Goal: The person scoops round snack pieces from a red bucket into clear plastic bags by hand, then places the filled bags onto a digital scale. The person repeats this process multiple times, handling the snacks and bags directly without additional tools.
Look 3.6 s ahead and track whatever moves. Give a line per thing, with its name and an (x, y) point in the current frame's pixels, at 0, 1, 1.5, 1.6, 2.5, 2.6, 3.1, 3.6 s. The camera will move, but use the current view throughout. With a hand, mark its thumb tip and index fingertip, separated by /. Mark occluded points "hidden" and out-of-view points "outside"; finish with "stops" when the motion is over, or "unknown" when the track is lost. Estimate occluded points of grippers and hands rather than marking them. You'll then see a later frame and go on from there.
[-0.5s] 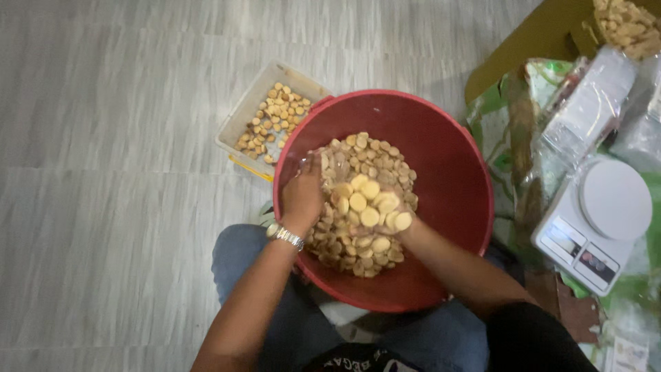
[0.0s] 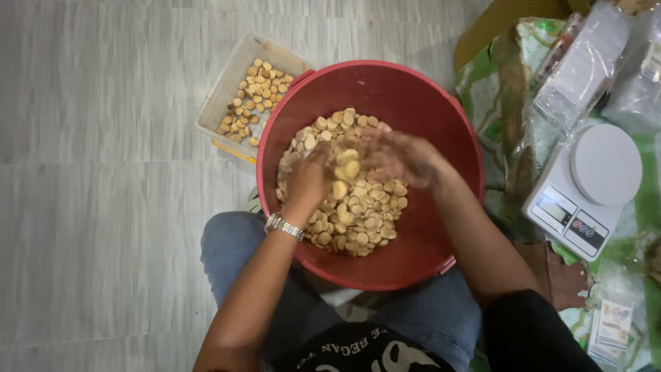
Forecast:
clear plastic bag: (339, 170) (325, 166) stops
handful of round snack pieces: hidden (347, 214) (347, 211) (353, 199) hidden hidden hidden hidden
handful of round snack pieces: hidden hidden hidden hidden hidden (325, 233) (353, 150) (325, 160)
left hand: (320, 172)/(329, 145) (303, 184)/(307, 148) (314, 184)/(305, 148) (315, 181)/(310, 147) (305, 172)/(306, 142) (303, 172)/(306, 141) (314, 180)/(308, 141) (306, 174)/(309, 143)
right hand: (389, 132)/(367, 136) (344, 209)/(346, 210) (337, 192)/(326, 198) (354, 178)/(334, 184) (340, 208)/(338, 199) (334, 225)/(331, 215) (336, 153)/(340, 140) (346, 167)/(335, 148)

